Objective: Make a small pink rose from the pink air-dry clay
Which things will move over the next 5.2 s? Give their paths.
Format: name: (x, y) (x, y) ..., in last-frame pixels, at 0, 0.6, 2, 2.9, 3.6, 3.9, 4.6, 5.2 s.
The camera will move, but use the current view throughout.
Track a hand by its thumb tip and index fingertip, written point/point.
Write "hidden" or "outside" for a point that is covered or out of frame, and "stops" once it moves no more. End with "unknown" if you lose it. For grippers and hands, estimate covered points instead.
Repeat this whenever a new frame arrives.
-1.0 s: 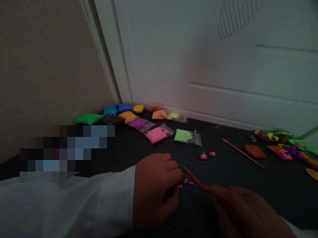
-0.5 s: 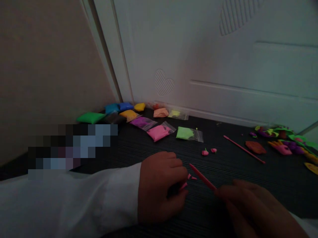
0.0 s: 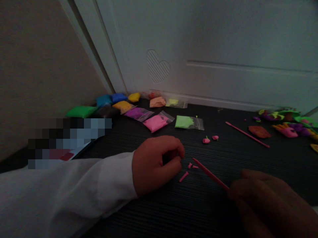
pink plastic clay knife: (216, 180) (205, 188) (197, 186) (199, 188) (205, 184) (211, 187) (196, 193) (194, 195)
short pink clay strip: (184, 177) (184, 177) hidden hidden (186, 182) stops
left hand: (177, 160)/(182, 162) (180, 163)/(186, 164) (182, 168)/(182, 173) (185, 180)/(181, 180) (183, 177)/(178, 184) (178, 161)/(179, 165) stops
right hand: (248, 197)/(230, 198) (237, 201)/(220, 207) (217, 199)/(204, 186) (229, 202)/(208, 200) (229, 194)/(206, 185) (244, 201)/(222, 197) (232, 207)/(208, 203) (232, 209)/(205, 207)

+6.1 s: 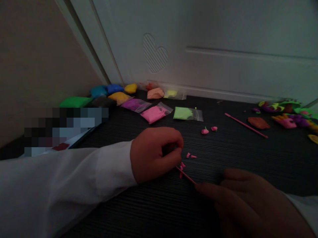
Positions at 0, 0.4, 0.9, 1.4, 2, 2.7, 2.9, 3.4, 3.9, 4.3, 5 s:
pink plastic clay knife: (193, 182) (193, 190) (218, 147) (212, 148) (208, 142) stops
short pink clay strip: (181, 175) (177, 180) (176, 181) (176, 181) (176, 181) (183, 170) (190, 165) (190, 162) (194, 163) (192, 163) (190, 165)
tiny pink clay segment: (183, 165) (179, 173) (179, 174) (179, 174) (179, 174) (181, 174) (187, 166) (180, 162) (174, 158) (171, 159) (183, 154)
left hand: (178, 151)/(180, 154) (178, 154)/(186, 157) (178, 161)/(182, 164) (178, 164)/(180, 166) (180, 159)/(181, 159) (182, 159)/(184, 159) (187, 174)/(188, 163) (186, 172)/(186, 167) (175, 164)/(179, 156) (189, 175)/(190, 160) (180, 155)/(182, 154)
right hand: (218, 201)/(198, 188) (225, 203)/(201, 201) (233, 166)/(215, 145) (232, 165)/(214, 153) (194, 182)/(188, 174) (193, 172)/(183, 168) (198, 170)/(187, 163) (202, 167)/(190, 161) (202, 169)/(193, 162) (201, 169)/(191, 162) (196, 171)/(190, 169)

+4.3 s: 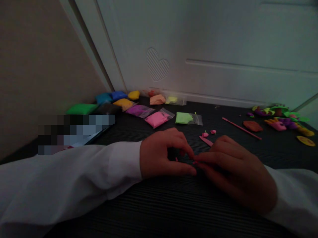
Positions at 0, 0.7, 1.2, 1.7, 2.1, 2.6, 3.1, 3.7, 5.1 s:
thin pink clay bit: (195, 158) (195, 158) (195, 158) (195, 158) (196, 158) (199, 155) (198, 156) (207, 154) hidden
tiny pink clay segment: (176, 159) (187, 155) stops
left hand: (194, 173)/(194, 160) (184, 156)/(185, 156) (184, 156)/(191, 152) (182, 155)/(186, 155) (182, 153)/(189, 155) (182, 152)/(189, 153) stops
right hand: (204, 167)/(195, 161) (200, 171)/(194, 169) (204, 172)/(194, 167) (205, 168)/(199, 165) (202, 161)/(195, 160) (205, 157)/(198, 155) (207, 162)/(195, 155) (210, 158)/(204, 154) (213, 167)/(206, 163)

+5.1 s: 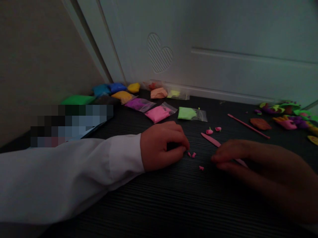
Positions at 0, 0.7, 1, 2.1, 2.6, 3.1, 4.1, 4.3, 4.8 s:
thin pink clay bit: hidden hidden (224, 165) (218, 157) (217, 162) (216, 166) (214, 168) (215, 163) (213, 164)
right hand: (221, 167)/(213, 163) (224, 169)/(216, 165) (221, 171)/(219, 166) (221, 163)/(211, 158) (224, 161)/(209, 154) (217, 173)/(210, 166) (233, 200)/(214, 169) (231, 192)/(214, 165) (230, 196)/(210, 170)

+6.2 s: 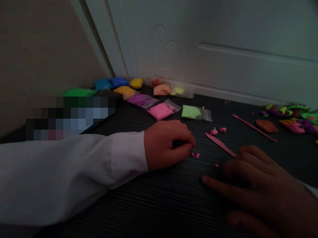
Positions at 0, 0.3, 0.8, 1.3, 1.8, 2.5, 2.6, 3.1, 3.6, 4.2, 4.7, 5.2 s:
short pink clay strip: (204, 179) (209, 178) (206, 182) (206, 172) (211, 186) (209, 175) (207, 175) (211, 172) (208, 177) (207, 170) stops
right hand: (225, 215)/(203, 181) (228, 222)/(208, 181) (226, 222)/(205, 183) (225, 215)/(206, 179) (233, 209)/(212, 186) (226, 197)/(209, 170) (230, 194)/(212, 168) (227, 194)/(210, 173) (226, 198)/(207, 179) (226, 198)/(208, 172) (225, 197)/(210, 173) (232, 197)/(211, 178)

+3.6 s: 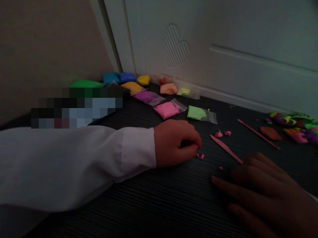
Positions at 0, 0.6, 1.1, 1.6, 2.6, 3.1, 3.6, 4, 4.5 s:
small pink clay piece: (202, 157) (202, 157) (202, 157) (202, 157) (202, 157) (205, 158) (208, 158) (209, 155) (210, 154)
short pink clay strip: (213, 178) (211, 171) stops
right hand: (230, 200)/(212, 180) (230, 200)/(212, 173) (230, 199)/(214, 174) (236, 200)/(216, 179) (216, 184)/(204, 165) (215, 178)/(204, 159) (220, 175)/(210, 162) (219, 175)/(207, 158) (217, 176)/(208, 156)

